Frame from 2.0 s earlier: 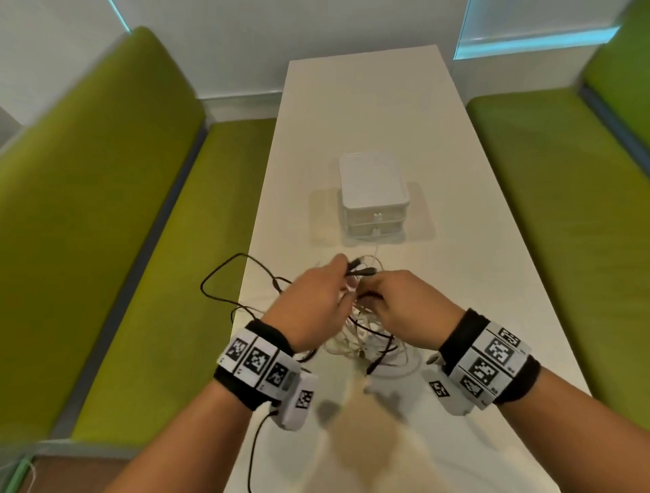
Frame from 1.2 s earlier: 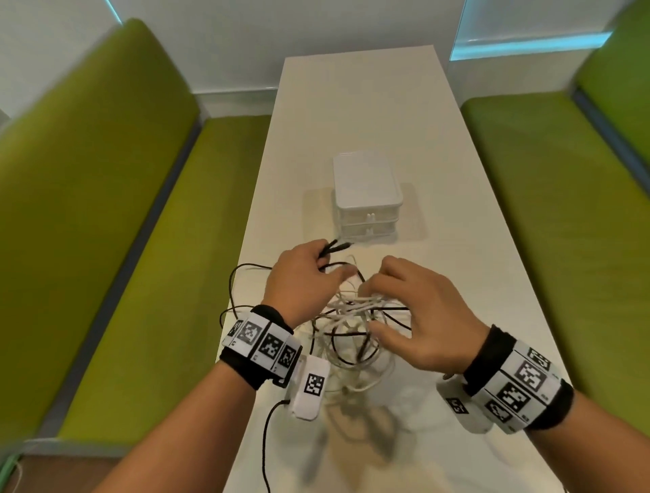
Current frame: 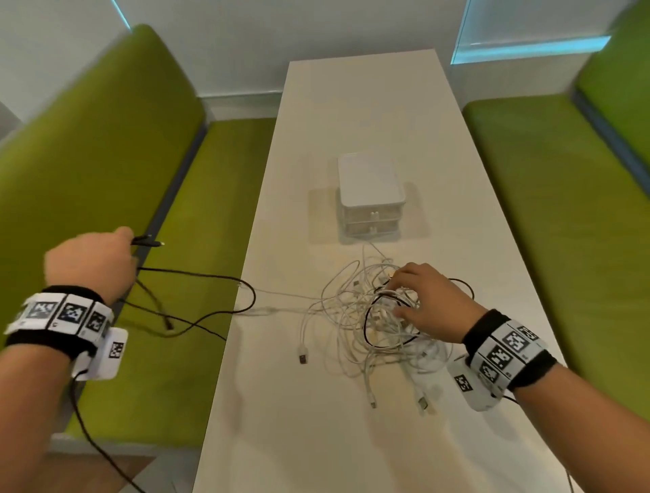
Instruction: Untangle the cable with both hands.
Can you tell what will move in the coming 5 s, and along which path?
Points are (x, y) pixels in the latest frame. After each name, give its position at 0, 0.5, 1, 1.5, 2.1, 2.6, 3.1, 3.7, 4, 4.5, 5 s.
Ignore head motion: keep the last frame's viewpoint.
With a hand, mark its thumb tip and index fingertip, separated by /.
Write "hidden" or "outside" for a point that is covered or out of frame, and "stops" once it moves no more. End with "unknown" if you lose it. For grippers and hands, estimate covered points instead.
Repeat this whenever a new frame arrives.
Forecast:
tangle of white cables: (374, 315) (377, 309) (384, 304) (371, 333) (395, 308) (412, 298) (394, 330) (398, 313) (400, 326) (390, 314) (382, 329)
bunch of black and white cables: (144, 244) (147, 276) (258, 288) (316, 277) (344, 257) (365, 249) (383, 276) (338, 271) (387, 286) (356, 274) (325, 270)
black USB cable: (376, 315) (376, 317) (462, 291) (462, 291) (462, 291) (462, 291) (468, 269) (462, 265) (444, 355) (429, 354) (420, 375)
left hand: (122, 260)/(117, 256) (150, 300)/(134, 293) (264, 294)/(257, 308) (315, 290)/(334, 289) (351, 261)/(362, 265) (366, 258)/(379, 266) (393, 294)/(380, 290) (333, 287)/(335, 288) (387, 303)/(383, 296) (358, 287)/(351, 296) (327, 283)/(322, 284)
right hand: (391, 309)/(386, 290) (397, 297)/(399, 282) (361, 386)/(359, 388) (332, 280)/(334, 273) (373, 310)/(364, 295) (372, 317)/(374, 313) (395, 290)/(383, 259) (408, 302)/(405, 307) (391, 299)/(387, 304) (439, 299)/(403, 291) (398, 281)/(392, 290)

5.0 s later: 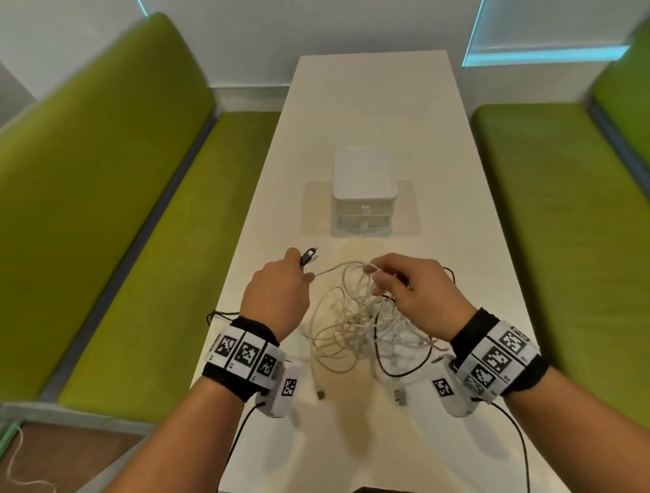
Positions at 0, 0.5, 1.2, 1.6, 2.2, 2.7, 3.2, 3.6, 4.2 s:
tangle of white cables: (361, 320) (353, 328) (361, 330) (365, 310) (341, 320) (368, 331) (369, 310) (368, 288) (368, 302)
bunch of black and white cables: (307, 257) (345, 269) (301, 251) (268, 234) (247, 214) (347, 276) (294, 240) (288, 259) (333, 266)
black USB cable: (391, 366) (388, 371) (370, 365) (351, 330) (346, 350) (365, 376) (378, 365) (394, 336) (391, 361)
left hand: (308, 270)/(302, 270) (360, 299)/(334, 289) (318, 278)/(289, 275) (278, 253)/(267, 258) (288, 232)/(260, 239) (349, 292)/(345, 290) (305, 259)/(287, 263) (291, 274)/(279, 280) (353, 292)/(325, 287)
right hand: (377, 272)/(370, 281) (367, 315)/(343, 284) (372, 290)/(367, 284) (390, 290)/(437, 306) (339, 306)/(365, 317) (349, 289)/(351, 303) (393, 296)/(376, 301) (373, 280)/(383, 294) (350, 295)/(388, 303)

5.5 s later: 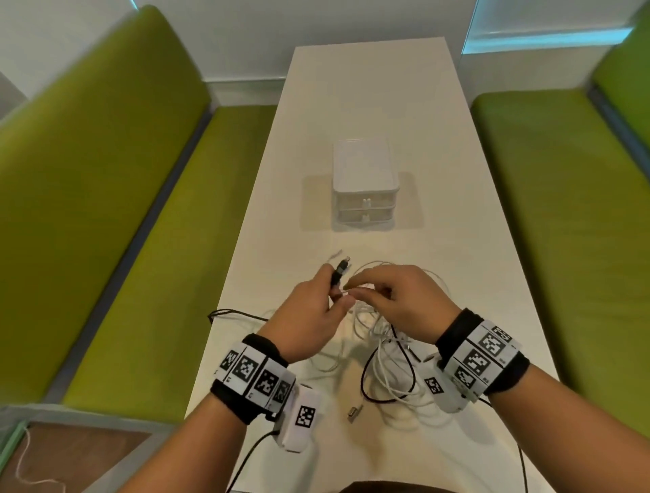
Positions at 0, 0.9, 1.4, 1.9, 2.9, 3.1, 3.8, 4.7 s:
tangle of white cables: (384, 341) (381, 326) (376, 333) (376, 333) (376, 333) (376, 333) (376, 333) (380, 345)
bunch of black and white cables: (338, 272) (276, 246) (345, 256) (354, 273) (284, 286) (291, 279) (337, 291) (365, 274)
left hand: (355, 297)/(343, 294) (296, 258)/(276, 269) (339, 270)/(357, 271) (362, 285)/(358, 298) (182, 322)/(173, 320) (174, 341)/(164, 335) (332, 319)/(346, 279) (391, 317)/(367, 292)
right hand: (352, 290)/(347, 285) (390, 292)/(383, 294) (345, 271)/(335, 265) (362, 253)/(350, 269) (372, 241)/(355, 252) (405, 224)/(384, 233) (332, 300)/(333, 289) (365, 292)/(368, 295)

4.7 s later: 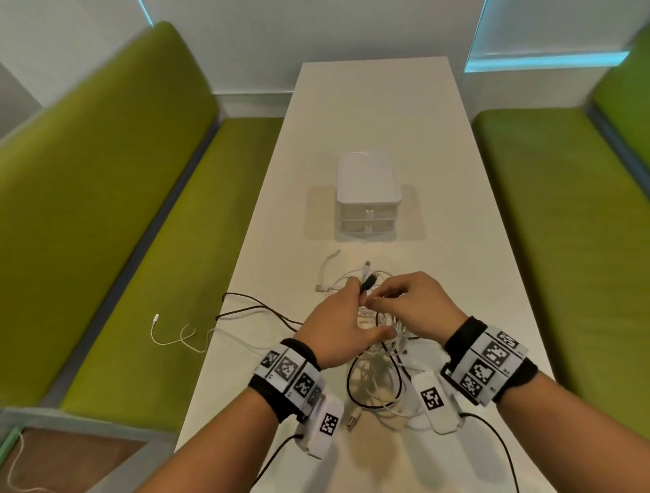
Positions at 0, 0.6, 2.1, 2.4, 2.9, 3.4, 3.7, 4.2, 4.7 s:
tangle of white cables: (381, 351) (381, 333) (395, 347) (395, 358) (388, 351) (385, 341) (389, 348) (390, 337) (387, 323)
bunch of black and white cables: (367, 284) (347, 251) (333, 263) (350, 276) (350, 264) (327, 256) (329, 268) (359, 268) (325, 251)
left hand: (392, 326)/(368, 302) (342, 267)/(350, 277) (343, 285)/(324, 282) (334, 296)/(339, 283) (364, 290)/(346, 275) (329, 271)/(335, 263) (326, 290)/(324, 271) (364, 289)/(358, 280) (320, 271)/(319, 264)
right hand: (367, 302)/(369, 304) (369, 289)/(370, 293) (376, 286)/(397, 309) (375, 297)/(373, 305) (365, 283)/(390, 309) (372, 290)/(384, 300) (371, 286)/(369, 294) (363, 278)/(367, 291) (380, 274)/(379, 284)

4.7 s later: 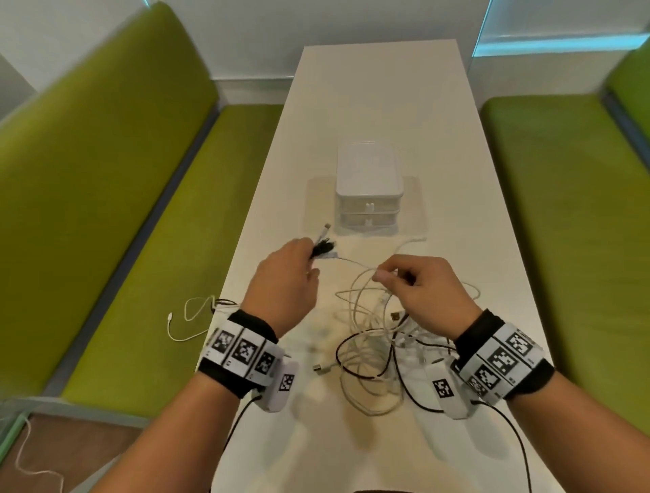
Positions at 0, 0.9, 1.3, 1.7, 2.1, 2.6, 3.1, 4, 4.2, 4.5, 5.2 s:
tangle of white cables: (381, 335) (383, 344) (386, 342) (382, 344) (390, 343) (382, 347) (376, 345) (398, 317) (392, 279) stops
bunch of black and white cables: (322, 247) (317, 262) (301, 238) (328, 250) (295, 243) (335, 259) (338, 265) (185, 239) (261, 262) (328, 294) (316, 278)
black USB cable: (374, 356) (374, 356) (374, 356) (374, 356) (374, 356) (374, 356) (379, 366) (397, 350) (397, 350) (397, 350) (415, 309)
left hand: (317, 268)/(316, 262) (309, 279)/(310, 280) (318, 251)/(317, 253) (323, 278)/(316, 262) (316, 258)/(300, 262) (361, 288)/(337, 286) (353, 291)/(336, 285) (189, 260)/(179, 254) (275, 285)/(260, 278) (345, 328)/(332, 312) (328, 305)/(316, 298)
right hand: (379, 272)/(377, 282) (356, 287)/(360, 291) (367, 280)/(399, 297) (369, 282)/(371, 290) (379, 274)/(410, 293) (355, 290)/(380, 289) (357, 284)/(352, 284) (424, 281)/(414, 281) (412, 340)/(400, 352) (447, 342)/(414, 321) (414, 367)/(413, 368)

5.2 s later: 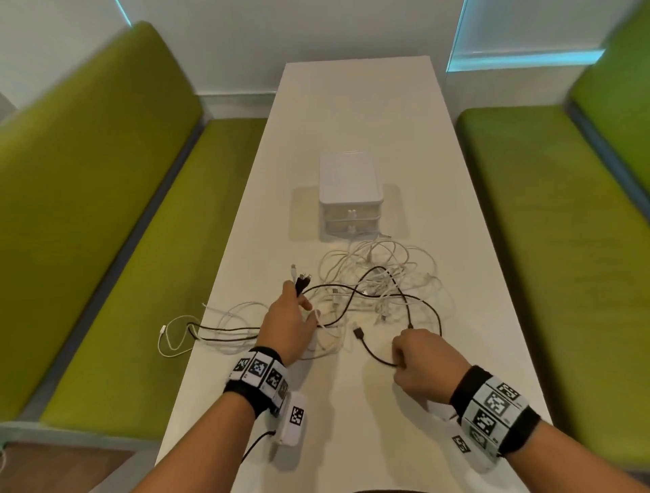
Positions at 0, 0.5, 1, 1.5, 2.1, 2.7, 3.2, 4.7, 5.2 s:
tangle of white cables: (376, 276) (376, 276) (376, 276) (376, 276) (376, 276) (376, 276) (353, 301) (364, 281) (356, 272)
bunch of black and white cables: (301, 284) (311, 292) (328, 290) (287, 270) (323, 300) (337, 294) (310, 275) (292, 275) (317, 283)
black USB cable: (391, 305) (350, 295) (370, 290) (348, 312) (332, 307) (343, 333) (308, 316) (329, 288) (319, 282)
left hand: (313, 310)/(302, 303) (311, 297)/(323, 305) (328, 302)/(346, 307) (297, 276)/(307, 279) (342, 331)/(327, 314) (342, 308)/(330, 298) (314, 299)/(305, 277) (318, 284)/(293, 294) (340, 298)/(324, 300)
right hand: (399, 366)/(397, 368) (381, 286)/(371, 300) (335, 328)/(337, 337) (331, 338)/(344, 359) (345, 312)/(370, 319) (352, 300)/(343, 298) (355, 312)/(347, 315) (353, 297)/(395, 311) (337, 291)/(345, 299)

